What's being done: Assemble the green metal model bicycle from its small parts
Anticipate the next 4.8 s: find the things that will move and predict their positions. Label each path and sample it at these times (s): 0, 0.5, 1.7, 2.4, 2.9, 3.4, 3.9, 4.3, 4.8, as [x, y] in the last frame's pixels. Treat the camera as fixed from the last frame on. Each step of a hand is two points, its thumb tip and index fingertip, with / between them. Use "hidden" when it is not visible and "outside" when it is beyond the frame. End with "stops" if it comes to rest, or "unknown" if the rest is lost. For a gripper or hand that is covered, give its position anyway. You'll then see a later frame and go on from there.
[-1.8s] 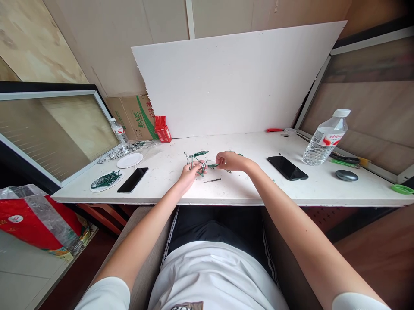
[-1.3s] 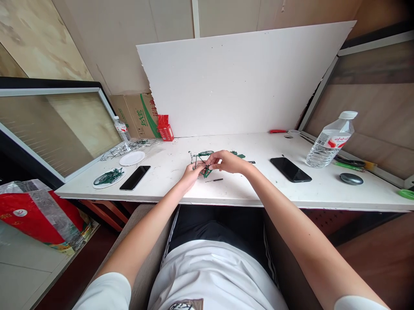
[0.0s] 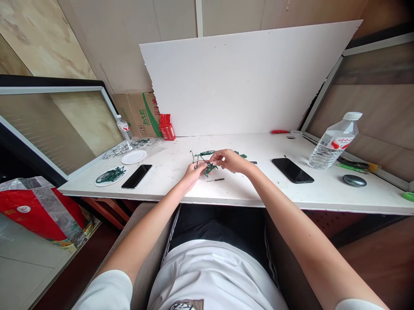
green model bicycle frame: [204, 165] [204, 166] [204, 165] [203, 165] [203, 165] [203, 165] [192, 162] stops
left hand: [209, 163]/[210, 164] [209, 164]/[210, 165] [208, 163]/[209, 164] [208, 164]/[209, 162] [208, 165]/[208, 161] [209, 167]/[207, 161] [202, 162]/[196, 157] stops
right hand: [214, 163]/[210, 164] [209, 165]/[208, 166] [209, 163]/[208, 163] [208, 163]/[207, 164] [207, 163]/[207, 164] [209, 163]/[208, 164] [208, 161]/[211, 165] [203, 176]/[201, 180] [200, 178]/[201, 181]

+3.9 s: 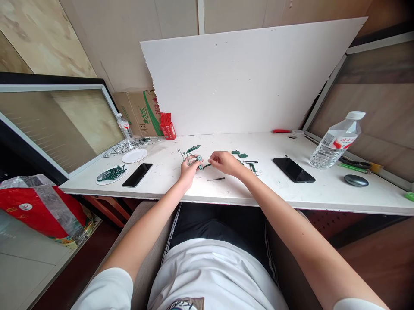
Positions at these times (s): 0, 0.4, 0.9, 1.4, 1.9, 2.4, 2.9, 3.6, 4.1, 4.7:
green model bicycle frame: [193, 161] [192, 161] [192, 160] [194, 160] [198, 161] [201, 162] stops
left hand: [203, 161]/[197, 156] [200, 161]/[195, 156] [202, 161]/[196, 157] [203, 162]/[198, 157] [207, 163]/[202, 157] [210, 165]/[206, 159] stops
right hand: [209, 160]/[211, 164] [204, 175]/[202, 179] [200, 177]/[201, 180] [205, 179]/[206, 182] [211, 163]/[212, 165] [208, 163]/[208, 165] [209, 164]/[209, 166] [209, 165]/[208, 165] [208, 163]/[209, 161] [208, 164]/[209, 161]

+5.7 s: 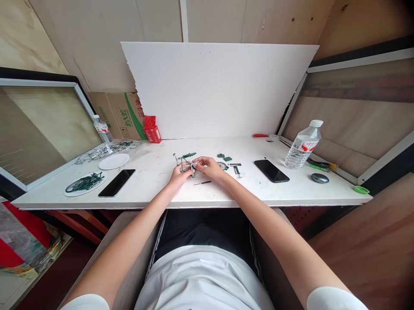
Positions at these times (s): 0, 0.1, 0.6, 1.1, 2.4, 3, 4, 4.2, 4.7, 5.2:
small thin screwdriver: [203, 183] [203, 183] [203, 183] [203, 183] [203, 183] [202, 184] [210, 161] [208, 165] [198, 173] [200, 173]
right hand: [195, 165]/[192, 163] [194, 164]/[191, 162] [195, 163]/[193, 164] [195, 164]/[193, 165] [196, 161]/[198, 164] [206, 184]/[205, 183] [209, 152]/[213, 160] [209, 157]/[210, 163] [203, 175]/[197, 176] [200, 176]/[197, 179]

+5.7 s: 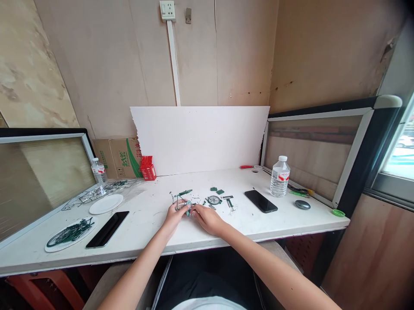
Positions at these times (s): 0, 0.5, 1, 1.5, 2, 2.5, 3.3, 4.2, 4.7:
small thin screwdriver: [194, 210] [192, 209] [191, 210] [192, 205] [193, 205] [195, 203] [197, 202] [204, 199] [217, 212]
right hand: [195, 212]/[194, 216] [194, 212]/[192, 215] [194, 212]/[191, 216] [197, 206]/[192, 207] [197, 204]/[193, 205] [199, 203]/[194, 203] [201, 202]/[198, 202] [212, 197]/[209, 200] [222, 218]/[219, 216]

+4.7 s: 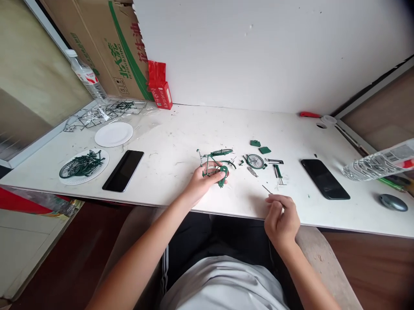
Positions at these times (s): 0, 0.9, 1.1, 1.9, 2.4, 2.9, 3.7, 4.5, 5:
small thin screwdriver: [268, 191] [265, 198] [266, 197] [248, 168] [240, 178] [236, 183] stops
left hand: [226, 173]/[222, 167] [225, 180]/[220, 169] [228, 183]/[224, 173] [231, 183]/[228, 174] [227, 179]/[222, 169] [225, 177]/[220, 170] [223, 177]/[220, 169] [223, 179]/[220, 169] [224, 181]/[220, 170]
right hand: [274, 201]/[269, 196] [270, 206]/[263, 200] [271, 205]/[264, 199] [261, 170]/[249, 169] [251, 185]/[240, 172] [241, 192]/[232, 184] [240, 190]/[232, 183] [244, 187]/[235, 178] [245, 188]/[235, 179]

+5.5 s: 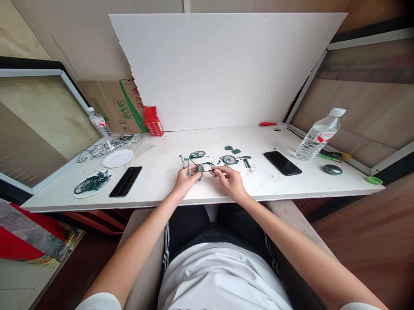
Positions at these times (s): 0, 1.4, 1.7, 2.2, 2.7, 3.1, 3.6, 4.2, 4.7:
right hand: [216, 170]/[211, 169] [216, 172]/[211, 170] [215, 174]/[209, 171] [214, 176]/[210, 174] [212, 178]/[207, 175] [213, 178]/[209, 175] [212, 175]/[218, 184] [214, 179]/[214, 178] [213, 178]/[214, 180]

